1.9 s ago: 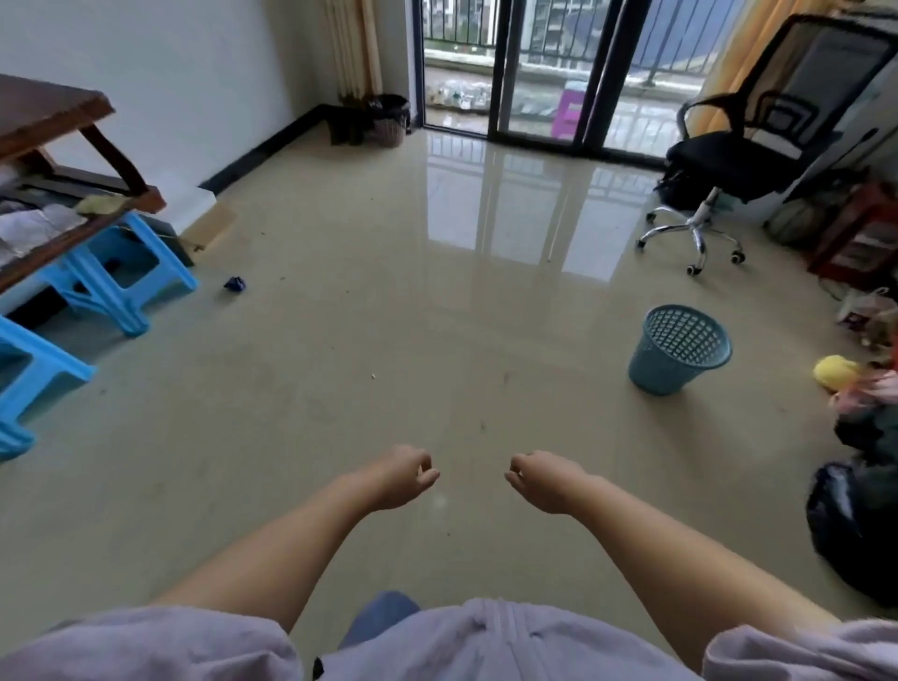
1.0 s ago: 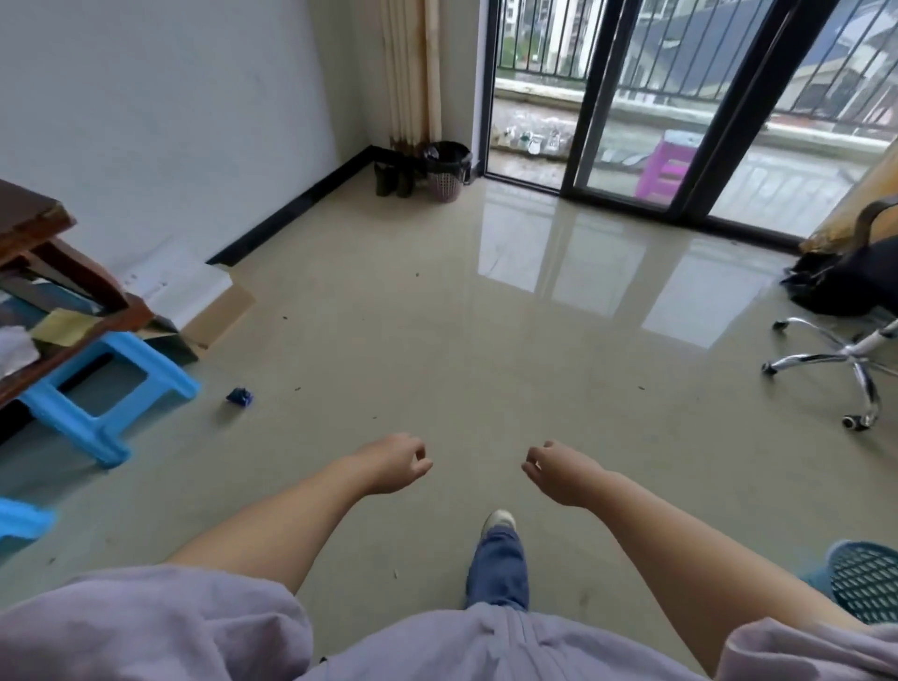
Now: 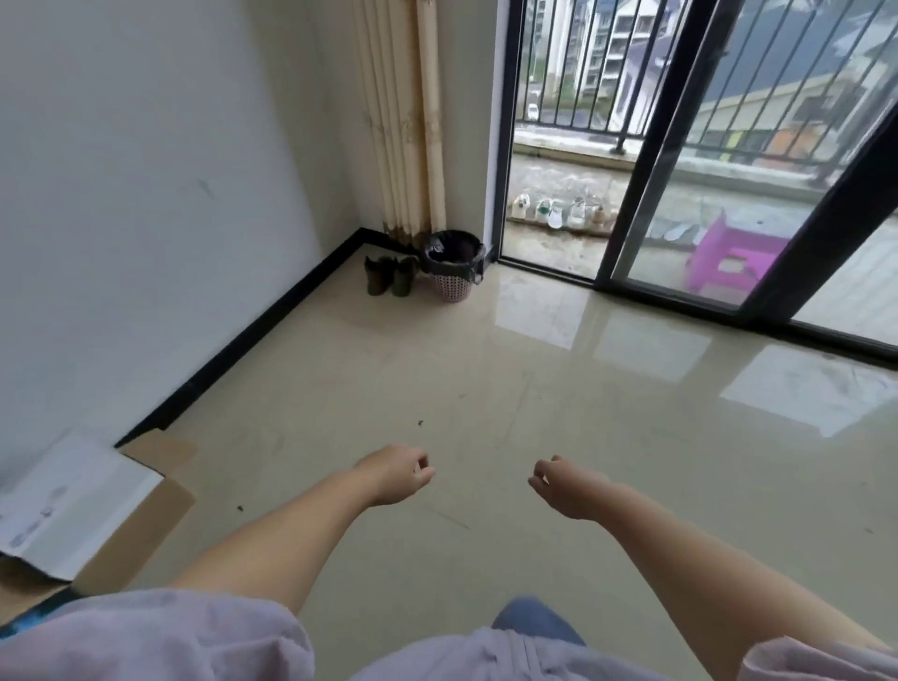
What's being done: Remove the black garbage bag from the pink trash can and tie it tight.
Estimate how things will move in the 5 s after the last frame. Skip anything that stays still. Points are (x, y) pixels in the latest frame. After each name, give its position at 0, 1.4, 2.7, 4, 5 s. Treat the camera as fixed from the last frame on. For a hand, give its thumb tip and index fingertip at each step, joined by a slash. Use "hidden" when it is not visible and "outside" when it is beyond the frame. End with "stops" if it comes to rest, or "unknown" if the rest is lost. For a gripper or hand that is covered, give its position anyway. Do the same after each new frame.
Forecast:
pink perforated trash can: (452, 278) (452, 278) (445, 256) (435, 241) (435, 241)
left hand: (432, 467)/(424, 471) (417, 195)/(414, 204) (433, 253)/(438, 262) (424, 250)/(426, 249) (449, 250)/(455, 248)
right hand: (531, 473)/(544, 480) (455, 203)/(462, 215) (458, 265)/(458, 268) (474, 269)/(476, 265) (460, 255)/(458, 256)

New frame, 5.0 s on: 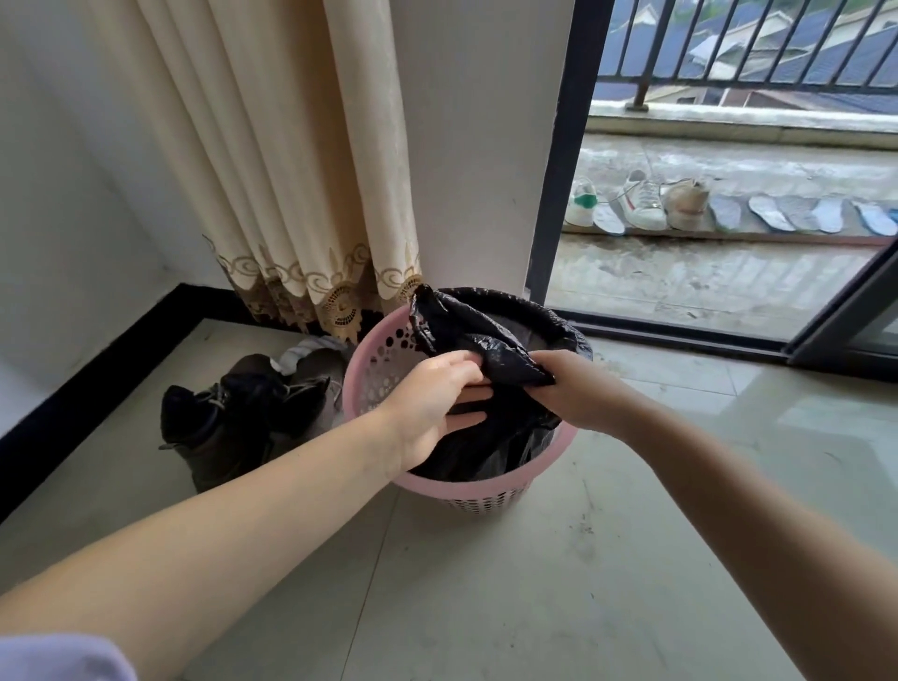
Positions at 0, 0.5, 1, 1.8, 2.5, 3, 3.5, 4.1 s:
black garbage bag: (491, 389) (497, 427) (497, 431) (505, 443) (476, 455) (469, 452) (494, 353) (610, 430)
pink perforated trash can: (460, 407) (460, 407) (460, 407) (460, 407) (460, 407) (460, 407) (457, 439) (446, 345)
left hand: (479, 375)/(507, 363) (495, 431)/(497, 407) (477, 406)/(478, 409) (537, 449)/(519, 380) (477, 454)/(475, 467) (497, 389)/(513, 362) (363, 447)/(351, 449) (429, 361)/(421, 376)
right hand: (525, 381)/(512, 387) (522, 406)/(512, 415) (559, 455)/(567, 464) (523, 385)/(524, 394) (497, 405)/(482, 379) (492, 390)/(481, 382) (563, 258)/(552, 248) (636, 351)/(638, 351)

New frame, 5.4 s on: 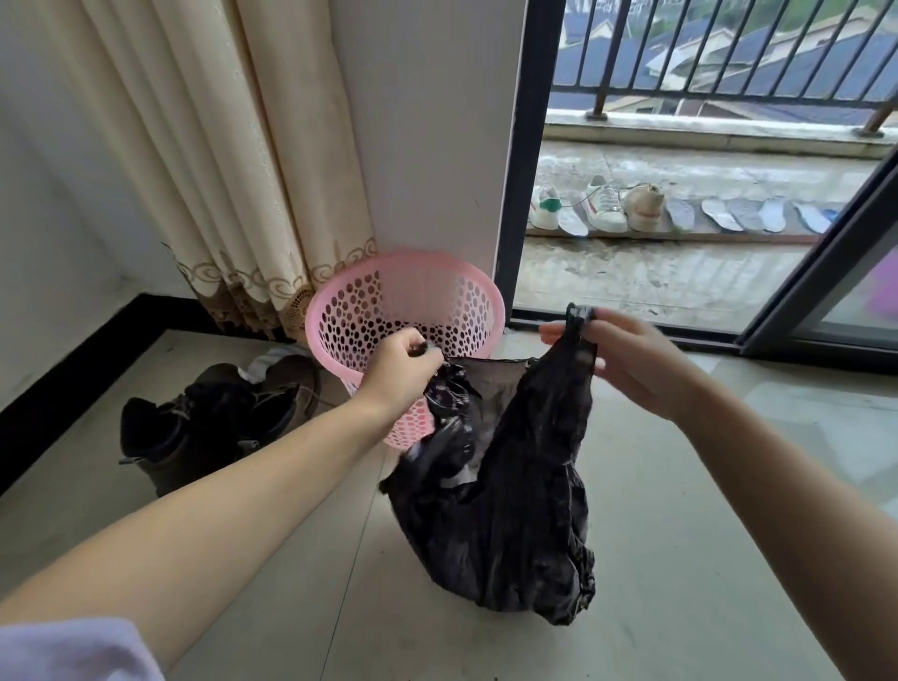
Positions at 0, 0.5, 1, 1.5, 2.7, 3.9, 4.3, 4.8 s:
black garbage bag: (498, 491) (492, 488) (487, 499) (502, 486) (492, 500) (484, 510) (486, 523) (479, 523)
left hand: (438, 352)/(427, 361) (431, 314)/(468, 276) (555, 324)/(561, 304) (463, 295)/(474, 300) (493, 352)/(520, 392) (432, 403)/(444, 411) (493, 414)/(501, 384) (511, 412)/(501, 431)
right hand: (569, 325)/(548, 329) (597, 308)/(565, 300) (474, 368)/(498, 378) (537, 311)/(530, 330) (502, 366)/(497, 353) (601, 372)/(594, 391) (480, 426)/(498, 442) (519, 403)/(542, 425)

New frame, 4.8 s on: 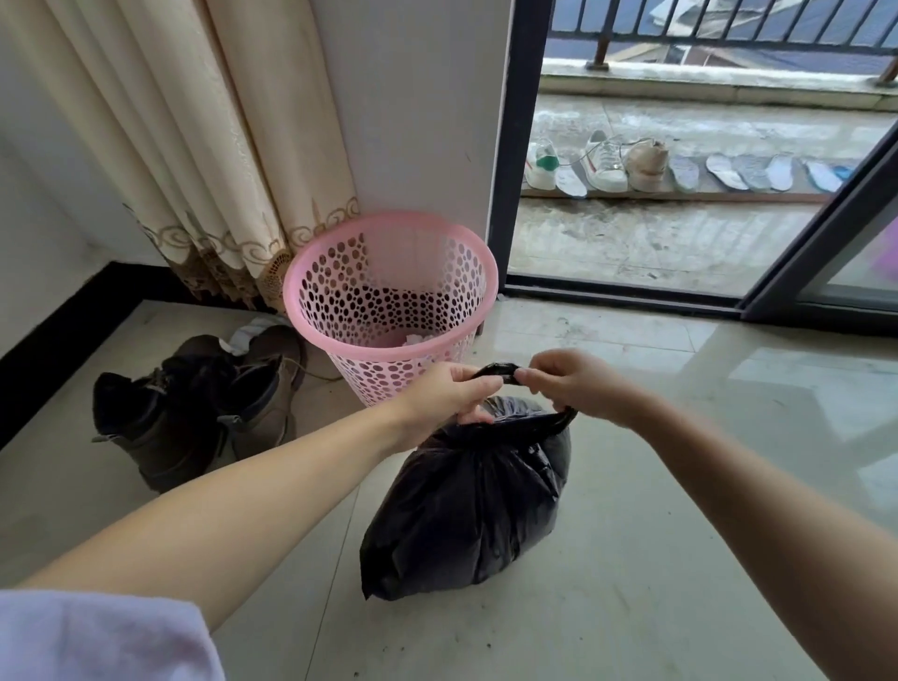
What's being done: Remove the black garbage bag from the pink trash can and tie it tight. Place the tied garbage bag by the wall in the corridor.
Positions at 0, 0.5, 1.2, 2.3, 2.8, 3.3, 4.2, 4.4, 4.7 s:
left hand: (503, 383)/(492, 404) (492, 449)/(460, 475) unknown
right hand: (512, 374)/(537, 396) (506, 467)/(533, 480) unknown

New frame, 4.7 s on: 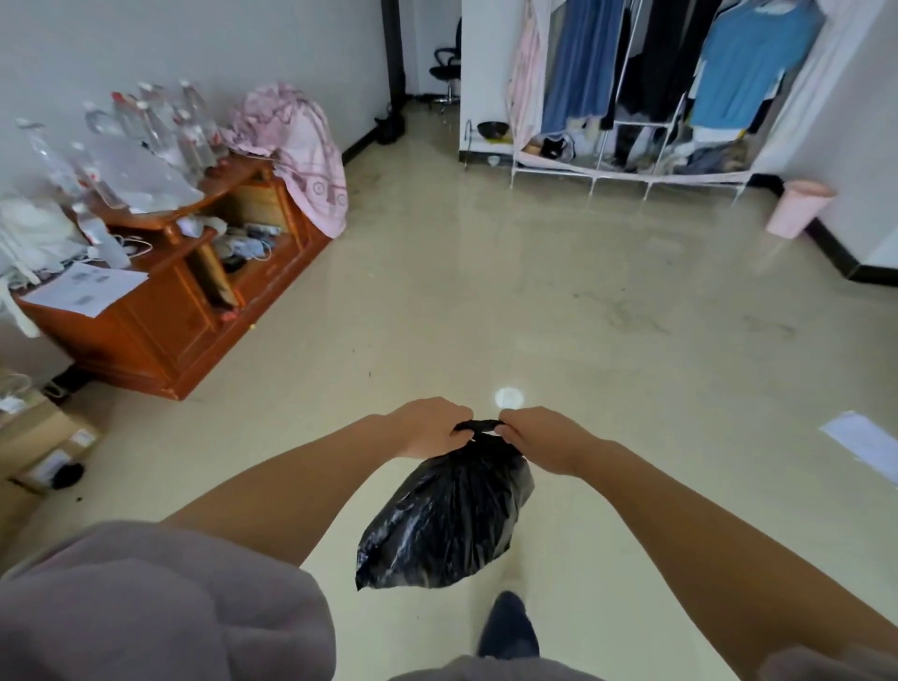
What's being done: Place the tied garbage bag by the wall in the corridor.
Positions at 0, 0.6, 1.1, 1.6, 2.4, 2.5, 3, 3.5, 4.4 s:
black garbage bag: (446, 514) (479, 286) (455, 199) (445, 150) (416, 106) (415, 102) (401, 85) (390, 71) (387, 60)
left hand: (468, 428)/(453, 434) (482, 249)/(473, 254) (462, 177)/(454, 179) (444, 134)/(440, 136) (419, 93)/(416, 96) (418, 90)/(415, 91) (403, 75)/(400, 75) (393, 63)/(390, 65) (389, 55)/(386, 56)
right hand: (497, 421)/(513, 436) (498, 241)/(508, 248) (473, 170)/(481, 175) (453, 128)/(460, 131) (426, 88)/(430, 90) (424, 85)/(428, 87) (408, 71)/(411, 73) (397, 60)/(401, 61) (393, 52)/(395, 53)

